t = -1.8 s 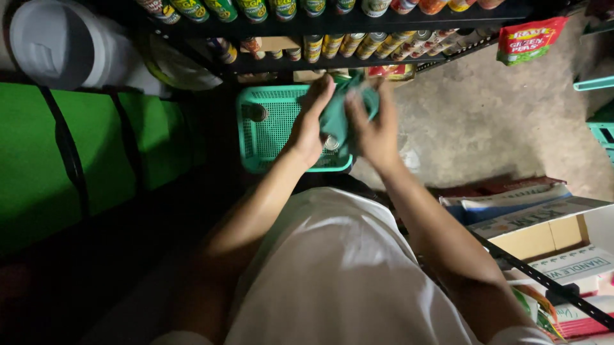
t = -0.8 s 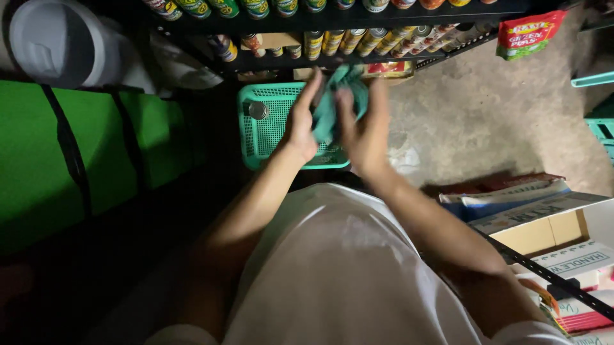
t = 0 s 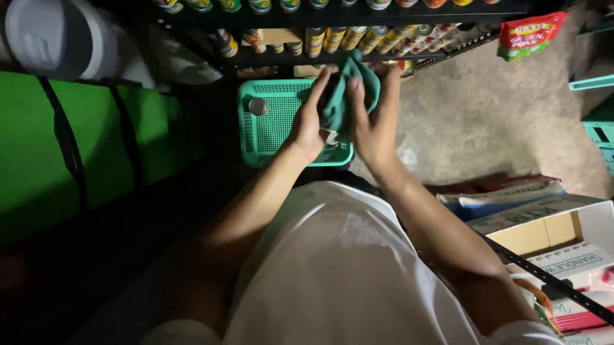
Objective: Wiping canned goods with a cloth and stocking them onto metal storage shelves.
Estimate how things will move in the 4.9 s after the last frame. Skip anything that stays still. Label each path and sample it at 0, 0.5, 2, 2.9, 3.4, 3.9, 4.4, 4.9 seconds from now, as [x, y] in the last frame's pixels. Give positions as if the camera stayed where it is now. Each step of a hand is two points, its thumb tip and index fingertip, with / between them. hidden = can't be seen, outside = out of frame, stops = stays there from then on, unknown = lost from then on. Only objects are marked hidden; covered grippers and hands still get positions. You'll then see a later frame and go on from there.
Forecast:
teal cleaning cloth: [347, 94] [332, 109] [344, 101] [343, 118] [329, 107] [329, 112] [318, 127] [312, 140]
green KIM can: [328, 107] [328, 81] [315, 86] [316, 90] [317, 108] [315, 115] [300, 118] [295, 108]
left hand: [323, 75]/[341, 71] [310, 71]/[316, 57] [307, 76]/[321, 81] [308, 85]/[320, 96] [336, 121]/[326, 93] [325, 129]/[322, 109] [314, 132]/[303, 99] [288, 100]/[295, 87]
right hand: [355, 82]/[368, 70] [322, 125]/[334, 107] [340, 111]/[341, 101] [329, 123]/[334, 117] [328, 127]/[330, 123] [335, 122]/[333, 115] [327, 137]/[335, 140] [355, 109]/[360, 102]

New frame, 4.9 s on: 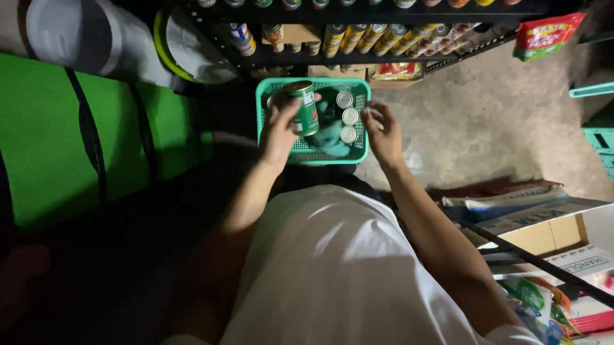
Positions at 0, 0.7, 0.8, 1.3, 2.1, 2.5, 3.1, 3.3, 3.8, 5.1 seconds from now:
teal cleaning cloth: [329, 134] [329, 134] [329, 134] [329, 134] [329, 134] [329, 134] [329, 134] [329, 134] [329, 134] [347, 93]
green KIM can: [302, 108] [334, 33] outside hidden hidden hidden hidden hidden hidden hidden
green KIM can: [348, 134] [348, 134] [348, 134] [348, 134] [348, 134] [348, 134] [348, 134] [348, 134] [350, 141] [336, 109]
left hand: [296, 100]/[302, 87] [347, 59]/[336, 3] [375, 12]/outside unknown
right hand: [361, 110]/[366, 103] [355, 80]/[360, 59] [374, 50]/[385, 30] unknown

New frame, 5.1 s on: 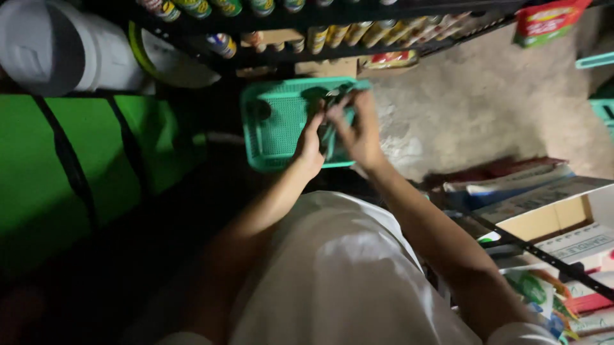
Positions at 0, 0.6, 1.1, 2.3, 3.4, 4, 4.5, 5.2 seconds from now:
teal cleaning cloth: [336, 120] [350, 87] [336, 107] [325, 100] [336, 98] [354, 101] [333, 119] [343, 110]
green KIM can: [329, 115] [331, 90] [324, 71] [318, 79] [329, 80] [302, 76] [302, 71] [303, 65]
left hand: [321, 110]/[321, 101] [311, 88]/[330, 86] [306, 57]/[310, 33] [298, 73]/[314, 55] [318, 65]/[314, 53] [289, 69]/[296, 70] [288, 63]/[295, 63] [291, 61]/[291, 55]
right hand: [328, 112]/[341, 104] [334, 97]/[344, 78] [320, 115]/[338, 95] [315, 104]/[324, 101] [313, 124]/[321, 118] [349, 75]/[363, 50] [319, 100]/[324, 90] [328, 79]/[345, 69]

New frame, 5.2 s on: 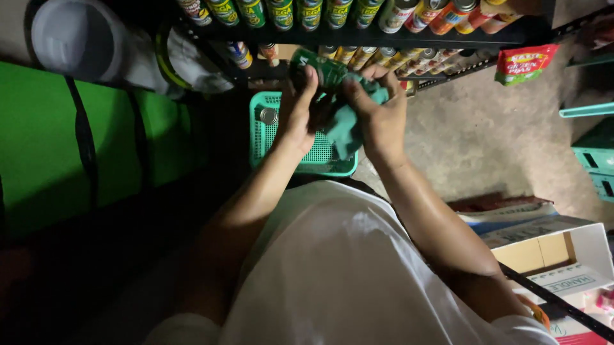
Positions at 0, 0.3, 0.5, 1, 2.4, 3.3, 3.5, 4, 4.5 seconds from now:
teal cleaning cloth: [353, 115] [355, 102] [353, 102] [349, 109] [349, 128] [328, 143] stops
green KIM can: [319, 73] [316, 73] [317, 70] [313, 72] [318, 96] [307, 114] [308, 101] hidden hidden
left hand: [309, 67]/[307, 64] [303, 74]/[312, 71] [305, 66]/[307, 68] [306, 73]/[307, 74] [339, 108]/[332, 75] [302, 118]/[292, 102] [312, 121]/[284, 85] unknown
right hand: [342, 85]/[358, 78] [350, 80]/[366, 73] [340, 87]/[360, 79] [338, 87]/[358, 81] [330, 124]/[339, 104] [315, 134]/[324, 115] [313, 128]/[324, 106] outside unknown

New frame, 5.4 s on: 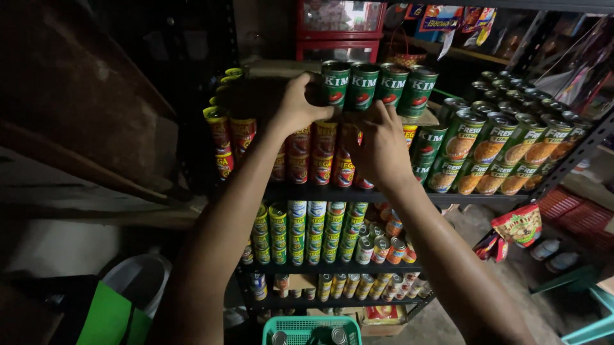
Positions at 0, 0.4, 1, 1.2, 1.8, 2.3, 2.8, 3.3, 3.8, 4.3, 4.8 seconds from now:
teal cleaning cloth: [320, 336] [320, 336] [320, 336] [320, 336] [320, 336] [303, 335] [289, 280] [300, 280] [302, 282] [310, 283] [307, 285]
green KIM can: [339, 344] [339, 344] [339, 344] [339, 344] outside outside [312, 343] [320, 326] [318, 308] [325, 326] [320, 321]
left hand: [337, 110]/[321, 87] [327, 105]/[318, 78] [318, 297]/[329, 290] [315, 339]/[323, 327] outside/[324, 341] outside [307, 322]/[313, 323] [311, 308]/[317, 306] [309, 297]/[315, 296] [316, 303]/[325, 303] [310, 299]/[318, 305]
right hand: [345, 133]/[346, 125] [357, 150]/[352, 117] [355, 336]/[350, 323] outside/[346, 342] outside outside [309, 329]/[320, 319] [320, 313]/[327, 302] [312, 336]/[318, 328] [327, 305]/[336, 304] [320, 314]/[328, 303]

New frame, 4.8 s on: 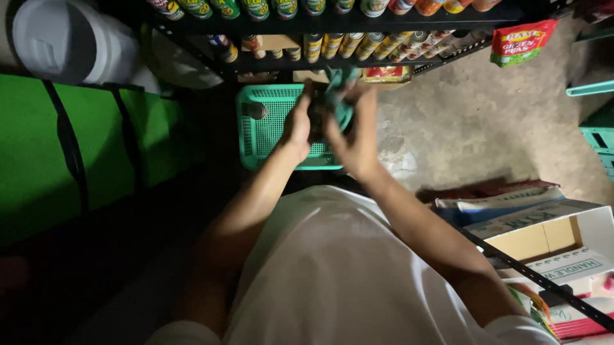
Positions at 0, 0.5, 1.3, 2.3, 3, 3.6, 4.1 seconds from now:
teal cleaning cloth: [340, 98] [327, 112] [329, 99] [345, 106] [338, 109] [332, 112] [336, 115]
green KIM can: [319, 113] [310, 90] [318, 112] [315, 100] [314, 104] [305, 97] [308, 101]
left hand: [306, 84]/[316, 90] [298, 74]/[310, 77] [307, 82]/[319, 81] [342, 120]/[334, 78] [334, 125]/[328, 88] [300, 93]/[311, 95] [308, 96]/[316, 99]
right hand: [323, 111]/[338, 96] [314, 140]/[327, 109] [325, 107]/[328, 105] [339, 104]/[343, 96] [335, 116]/[337, 105] [329, 128]/[334, 120] [326, 123]/[329, 119]

